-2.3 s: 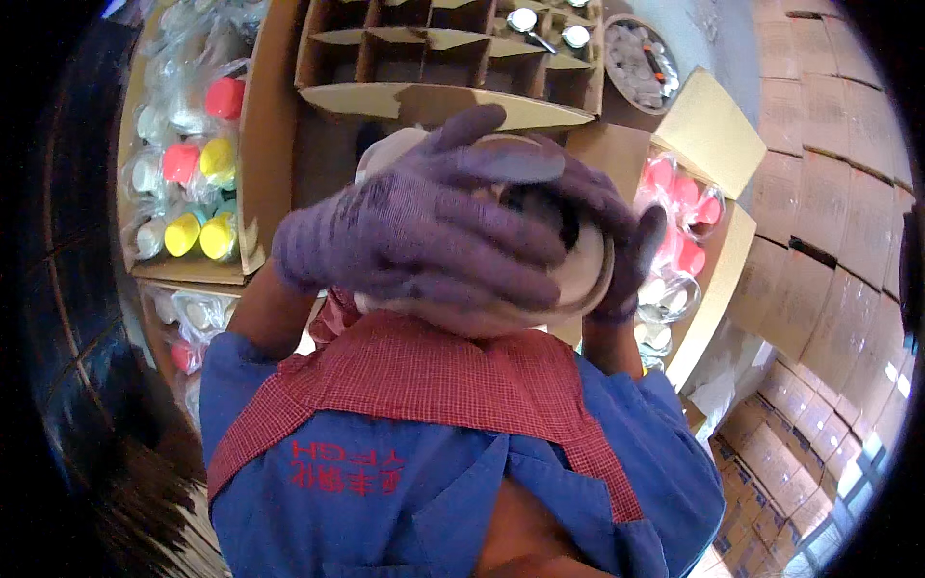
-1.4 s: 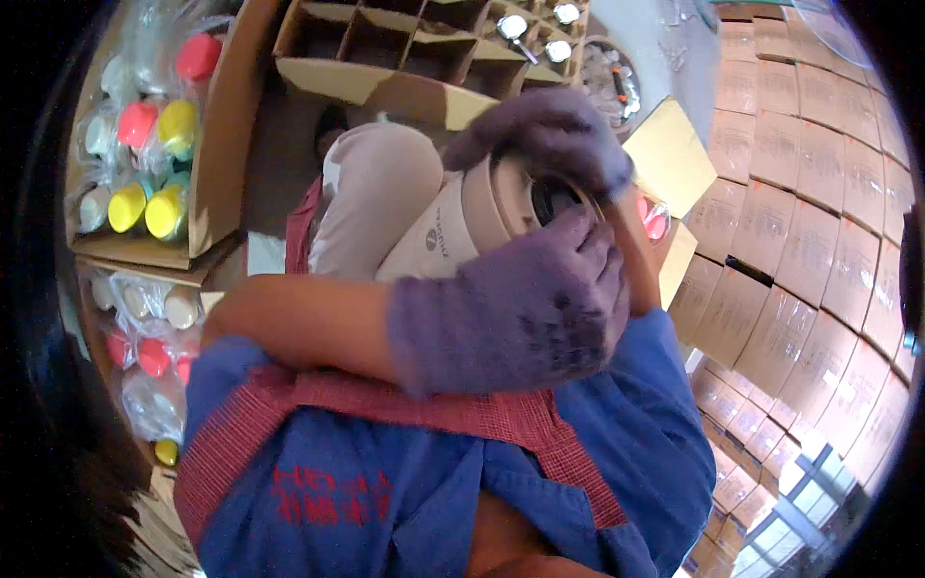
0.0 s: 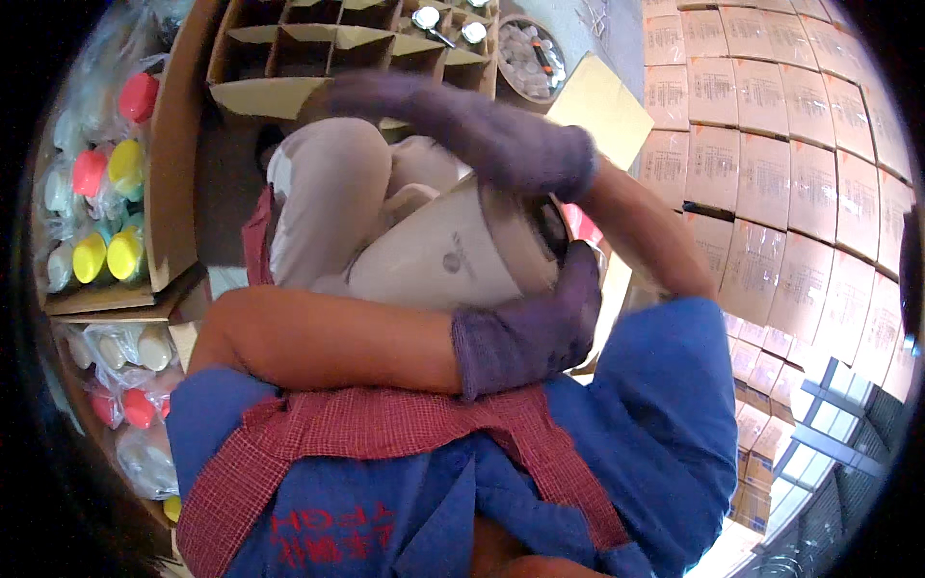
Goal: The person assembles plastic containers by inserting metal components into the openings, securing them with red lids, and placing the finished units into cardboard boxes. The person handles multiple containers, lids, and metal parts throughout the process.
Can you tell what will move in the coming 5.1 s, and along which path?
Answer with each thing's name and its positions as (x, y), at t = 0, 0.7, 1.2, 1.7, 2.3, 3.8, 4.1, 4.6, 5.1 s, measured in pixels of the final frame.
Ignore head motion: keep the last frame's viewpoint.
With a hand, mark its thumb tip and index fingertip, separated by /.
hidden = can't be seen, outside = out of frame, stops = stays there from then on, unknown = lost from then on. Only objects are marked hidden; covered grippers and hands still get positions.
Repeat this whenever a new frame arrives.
beige plastic thermos jug: (455, 253) (446, 204) (427, 152) (486, 56) (475, 189) (486, 112) (477, 63) (479, 81) (463, 199)
metal two-pronged wrench: (441, 38) (441, 38) (454, 35) outside (506, 90) (478, 61) outside (330, 21) (330, 21)
black round screw plug: (549, 227) (507, 149) (426, 148) (482, 46) (500, 142) (483, 90) (470, 54) (468, 69) (466, 113)
left hand: (568, 312)/(573, 273) (390, 55)/(425, 20) (457, 42)/(465, 28) outside (476, 114)/(532, 112) (467, 50)/(448, 19) outside outside (494, 187)/(521, 121)
right hand: (468, 68)/(439, 41) (605, 79)/(515, 55) (500, 99)/(456, 91) (539, 70)/(496, 31) (522, 138)/(504, 94) (524, 111)/(492, 81) (517, 80)/(485, 49) (534, 58)/(464, 56) (512, 47)/(430, 55)

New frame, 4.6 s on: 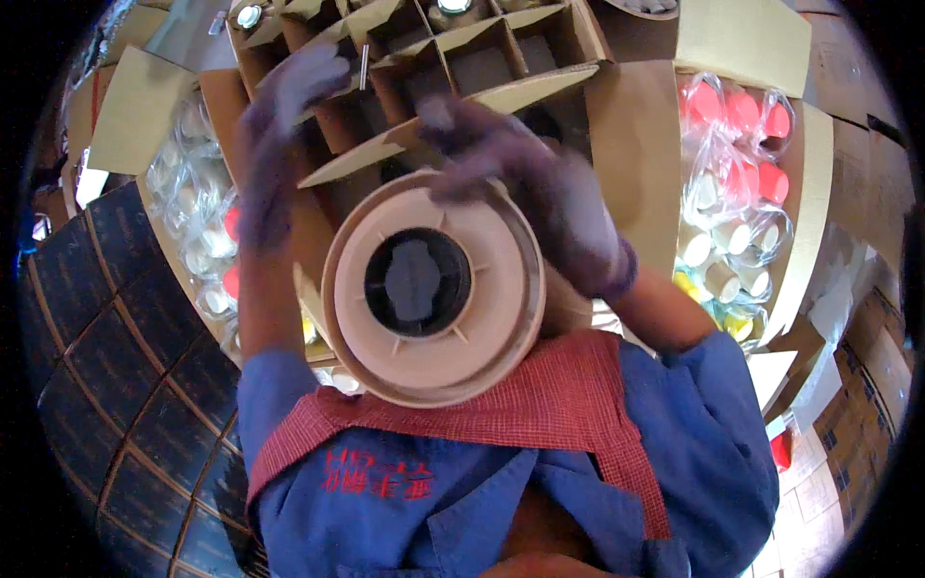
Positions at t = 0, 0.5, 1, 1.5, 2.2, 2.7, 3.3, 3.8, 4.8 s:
beige plastic thermos jug: (441, 289) (485, 397) (479, 397) (469, 396) (556, 427) (559, 437) (440, 426) (479, 399) (419, 298)
black round screw plug: (418, 282) (443, 339) (464, 384) (449, 349) (620, 444) (532, 424) (405, 381) (408, 349) (415, 281)
left hand: (342, 86)/(349, 57) (481, 429)/(470, 402) (371, 315)/(448, 293) (349, 254)/(419, 248) (562, 435)/(513, 407) (549, 433)/(511, 414) (379, 407)/(378, 387) (469, 419)/(460, 398) (348, 53)/(327, 52)
right hand: (524, 167)/(440, 181) (464, 191)/(385, 243) (524, 398)/(486, 374) (508, 435)/(476, 405) unknown

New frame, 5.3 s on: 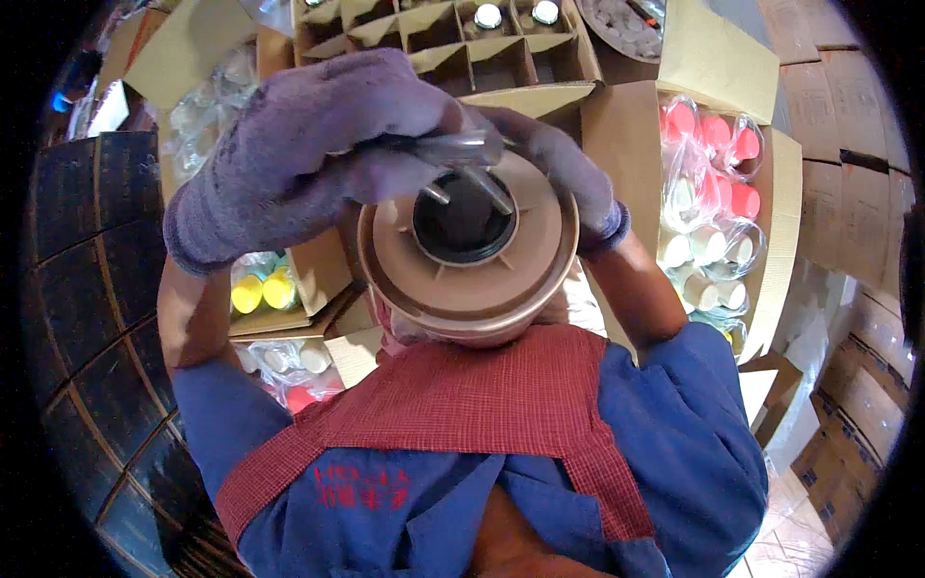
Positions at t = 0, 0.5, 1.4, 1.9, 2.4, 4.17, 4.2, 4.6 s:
beige plastic thermos jug: (468, 253) (481, 337) (467, 340) (476, 356) (469, 371) (481, 388) (467, 378) (459, 369)
metal two-pronged wrench: (451, 156) (483, 416) (478, 484) (505, 490) hidden (442, 417) (418, 392) (377, 348)
black round screw plug: (464, 215) (467, 348) (447, 364) (476, 410) (465, 393) (451, 364) (426, 347) (398, 344)
left hand: (400, 177)/(430, 123) (430, 342)/(445, 301) (399, 365)/(425, 293) (396, 405)/(478, 406) (423, 378)/(467, 367) (432, 379)/(416, 357) (421, 364)/(399, 340) (376, 274)/(356, 252)
right hand: (511, 134)/(459, 122) (510, 242)/(476, 228) (489, 248)/(450, 248) (515, 292)/(491, 265) (489, 306)/(453, 277) (473, 407)/(488, 327) (460, 397)/(476, 318) (433, 361)/(434, 275)

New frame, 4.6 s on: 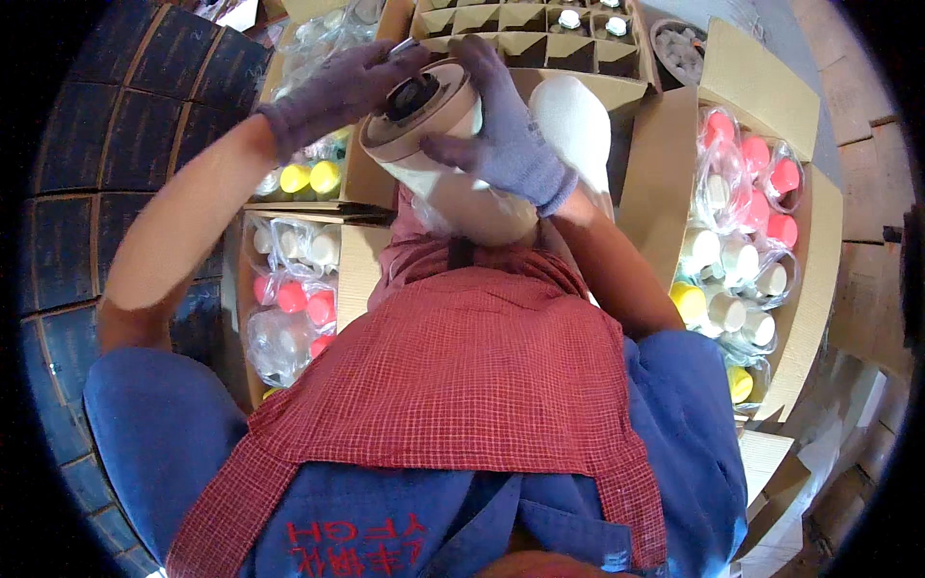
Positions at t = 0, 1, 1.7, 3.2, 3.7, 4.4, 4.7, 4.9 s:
beige plastic thermos jug: (451, 159) (438, 170) (490, 190) (458, 177) (480, 156) (470, 129) (505, 128) (519, 145)
metal two-pronged wrench: (400, 52) (387, 82) (451, 130) (416, 54) (351, 43) (495, 27) outside (569, 44)
black round screw plug: (412, 95) hidden (477, 144) (424, 120) (459, 96) (502, 66) (516, 57) (542, 81)
left hand: (420, 58)/(411, 69) (406, 78)/(397, 62) (466, 114)/(525, 96) (437, 85)/(419, 79) (366, 25)/(387, 53) (475, 49)/(492, 26) (446, 34)/(477, 20) (477, 64)/(504, 44)
right hand: (432, 137)/(459, 45) (400, 111)/(421, 64) (521, 183)/(525, 103) (452, 175)/(464, 85) (491, 155)/(511, 77) (505, 33)/outside (558, 7)/outside (591, 50)/(568, 23)

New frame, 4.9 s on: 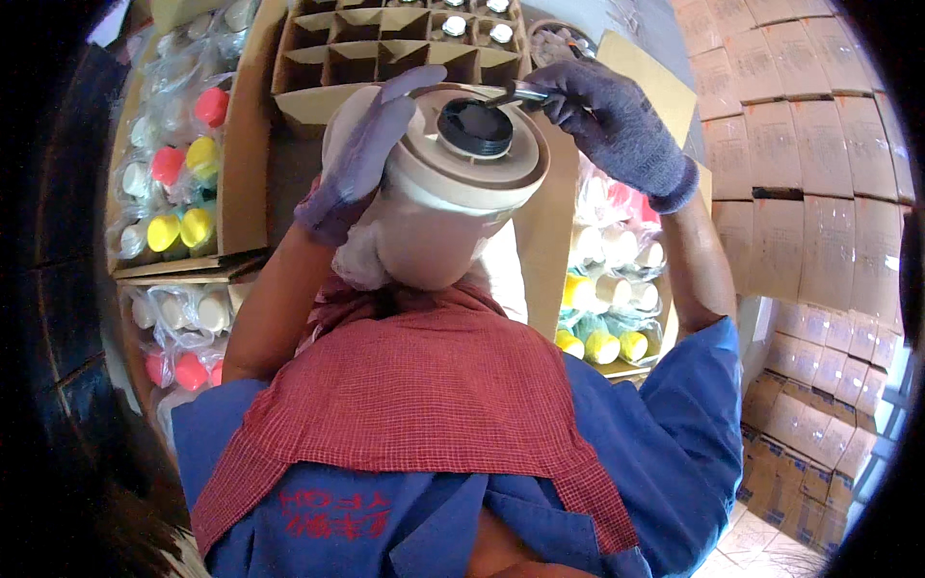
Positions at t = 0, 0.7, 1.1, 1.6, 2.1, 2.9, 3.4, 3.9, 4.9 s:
beige plastic thermos jug: (448, 195) (454, 226) (450, 230) (458, 221) (493, 226) (484, 228) (484, 225) (472, 227) (479, 242)
metal two-pronged wrench: (523, 97) (542, 205) (551, 205) (551, 205) (588, 203) (571, 217) (560, 178) (528, 164) (567, 230)
black round screw plug: (476, 126) (484, 201) (484, 207) (484, 201) (560, 202) (529, 215) (521, 207) (508, 208) (516, 244)
left hand: (406, 103)/(434, 77) (419, 167)/(453, 113) (417, 176)/(470, 125) (471, 133)/(490, 119) (469, 132)/(467, 168) (449, 136)/(465, 156) (446, 139)/(460, 155) (449, 139)/(463, 156) (460, 151)/(469, 171)
right hand: (546, 107)/(526, 74) (539, 166)/(506, 154) (546, 183)/(528, 165) (554, 191)/(519, 172) (578, 188)/(578, 210) (570, 205)/(565, 189) (585, 186)/(565, 170) (555, 211)/(515, 185) (562, 216)/(542, 198)

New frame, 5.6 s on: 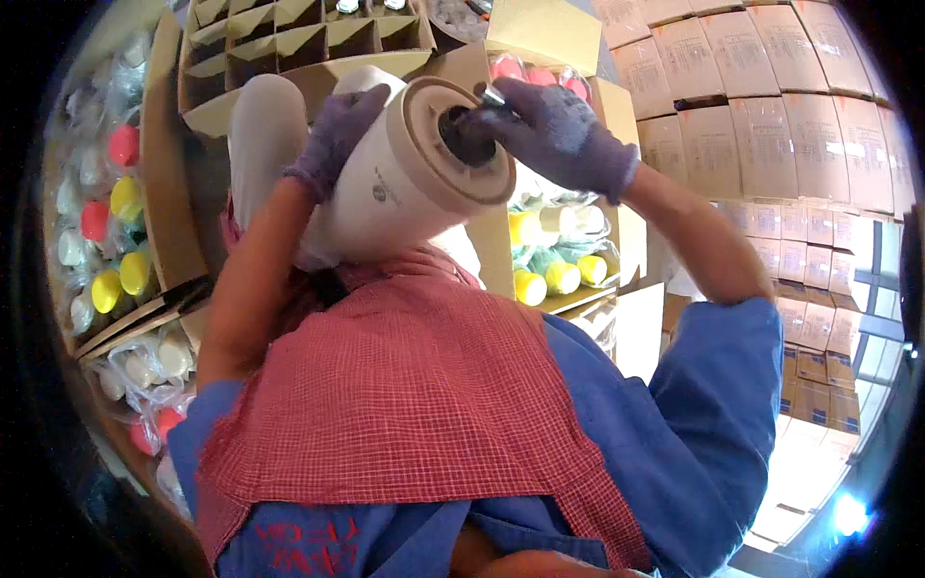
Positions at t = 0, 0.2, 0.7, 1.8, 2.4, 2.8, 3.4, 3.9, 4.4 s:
beige plastic thermos jug: (412, 173) (412, 178) (404, 201) (405, 194) (407, 205) (411, 173) (406, 201) (419, 194) (414, 184)
metal two-pronged wrench: (488, 104) (495, 143) (520, 197) (515, 174) (498, 193) (512, 113) (517, 188) (512, 144) (500, 130)
black round screw plug: (467, 136) (456, 156) (451, 187) (466, 175) (462, 179) (463, 135) (462, 173) (491, 154) (475, 163)
left hand: (383, 88)/(389, 116) (388, 94)/(406, 106) (406, 118)/(423, 103) (414, 114)/(433, 108) (412, 109)/(409, 125) (397, 90)/(412, 116) (429, 133)/(442, 127) (410, 97)/(405, 121) (414, 105)/(433, 107)
right hand: (477, 129)/(495, 119) (510, 151)/(513, 130) (501, 172)/(477, 167) (528, 173)/(509, 143) (507, 183)/(493, 148) (504, 137)/(507, 123) (504, 165)/(476, 147) (501, 144)/(510, 136) (481, 154)/(479, 121)

